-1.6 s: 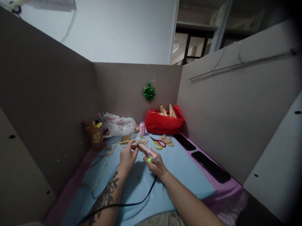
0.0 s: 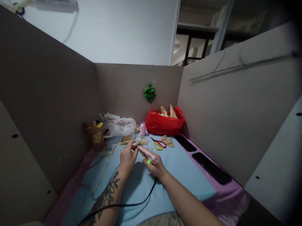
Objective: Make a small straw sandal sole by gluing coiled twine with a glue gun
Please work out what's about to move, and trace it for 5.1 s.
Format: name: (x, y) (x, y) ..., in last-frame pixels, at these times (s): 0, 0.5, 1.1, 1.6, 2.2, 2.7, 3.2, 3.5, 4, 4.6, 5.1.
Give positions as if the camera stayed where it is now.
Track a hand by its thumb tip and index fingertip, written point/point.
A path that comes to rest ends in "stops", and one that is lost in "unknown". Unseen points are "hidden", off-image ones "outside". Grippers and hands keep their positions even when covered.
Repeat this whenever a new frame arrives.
pink hot glue gun: (148, 154) (149, 154) (155, 149) (155, 149) (156, 150) (153, 151) (152, 151) (153, 151) (154, 149) (158, 148) (160, 147)
coiled straw sole with trailing twine: (138, 144) (138, 145) (143, 152) (144, 152) (145, 152) (146, 151) (145, 153) (145, 152) (145, 152) stops
left hand: (137, 148)/(136, 143) (136, 148)/(135, 143) (141, 153)/(140, 145) (142, 153)/(142, 146) (142, 152)/(141, 144) (139, 147)/(140, 146) (138, 148)/(141, 146) (139, 148)/(141, 148) stops
right hand: (145, 159)/(145, 160) (145, 158)/(145, 158) (147, 155)/(149, 148) (147, 156)/(150, 149) (147, 154)/(151, 148) (148, 153)/(151, 148) (149, 155)/(150, 149) (149, 154)/(151, 149) (149, 154)/(152, 149) (149, 153)/(154, 147) (150, 152)/(153, 143)

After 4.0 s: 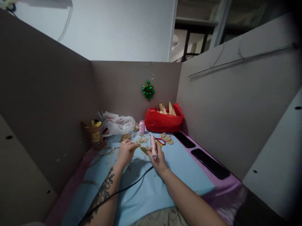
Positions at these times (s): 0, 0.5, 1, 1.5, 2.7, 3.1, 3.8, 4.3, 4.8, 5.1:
pink hot glue gun: (153, 147) (157, 145) (159, 145) (159, 145) (161, 144) (161, 146) (161, 148) (159, 148) (161, 146) (157, 147)
left hand: (137, 146)/(140, 147) (139, 146)/(142, 146) (139, 146)/(141, 145) (141, 147)/(143, 146) (148, 150)/(147, 153) (143, 147)/(143, 150) (146, 147)/(146, 151) (146, 149)/(145, 153) (145, 150)/(145, 154) (143, 148)/(143, 151)
right hand: (148, 151)/(151, 146) (148, 150)/(153, 144) (149, 150)/(152, 140) (148, 150)/(152, 140) (149, 148)/(155, 138) (150, 147)/(156, 138) (150, 149)/(159, 137) (149, 149)/(158, 137) (151, 148)/(157, 136) (148, 150)/(152, 137)

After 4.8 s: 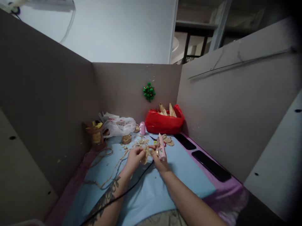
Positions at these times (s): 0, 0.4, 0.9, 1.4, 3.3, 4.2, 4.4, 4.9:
pink hot glue gun: (162, 148) (158, 149) (155, 150) hidden (158, 148) (165, 147) (164, 147) (154, 151)
coiled straw sole with trailing twine: (145, 156) (144, 154) (144, 153) (144, 153) (147, 148) (143, 144) (142, 144) (138, 142)
left hand: (146, 151)/(146, 155) (144, 150)/(144, 153) (143, 149)/(143, 153) (142, 148)/(142, 151) (146, 150)/(146, 148) (140, 145)/(139, 143) (138, 145)/(136, 143) (132, 143)/(130, 141)
right hand: (152, 149)/(158, 138) (148, 152)/(152, 139) (147, 153)/(152, 139) unknown

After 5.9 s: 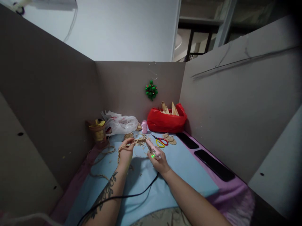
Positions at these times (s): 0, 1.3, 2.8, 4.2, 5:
pink hot glue gun: (154, 150) (153, 151) (152, 153) (151, 154) (151, 155)
right hand: (150, 153)/(149, 152) (149, 154)/(147, 152) (148, 156)/(148, 157) (146, 157)/(145, 156) (145, 159)/(142, 155)

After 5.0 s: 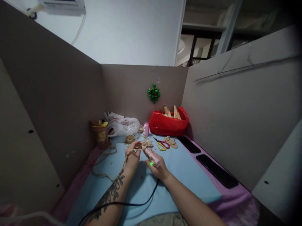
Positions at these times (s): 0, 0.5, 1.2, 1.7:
pink hot glue gun: (152, 158) (153, 157) (152, 158) (159, 151)
coiled straw sole with trailing twine: (147, 144) (147, 144) (147, 144) (139, 139)
left hand: (141, 147)/(141, 143) (140, 147)/(140, 143) (140, 148)/(139, 141) (135, 142)/(130, 139)
right hand: (147, 161)/(144, 157) (146, 161)/(145, 159) (146, 162)/(144, 159) (152, 154)/(151, 150)

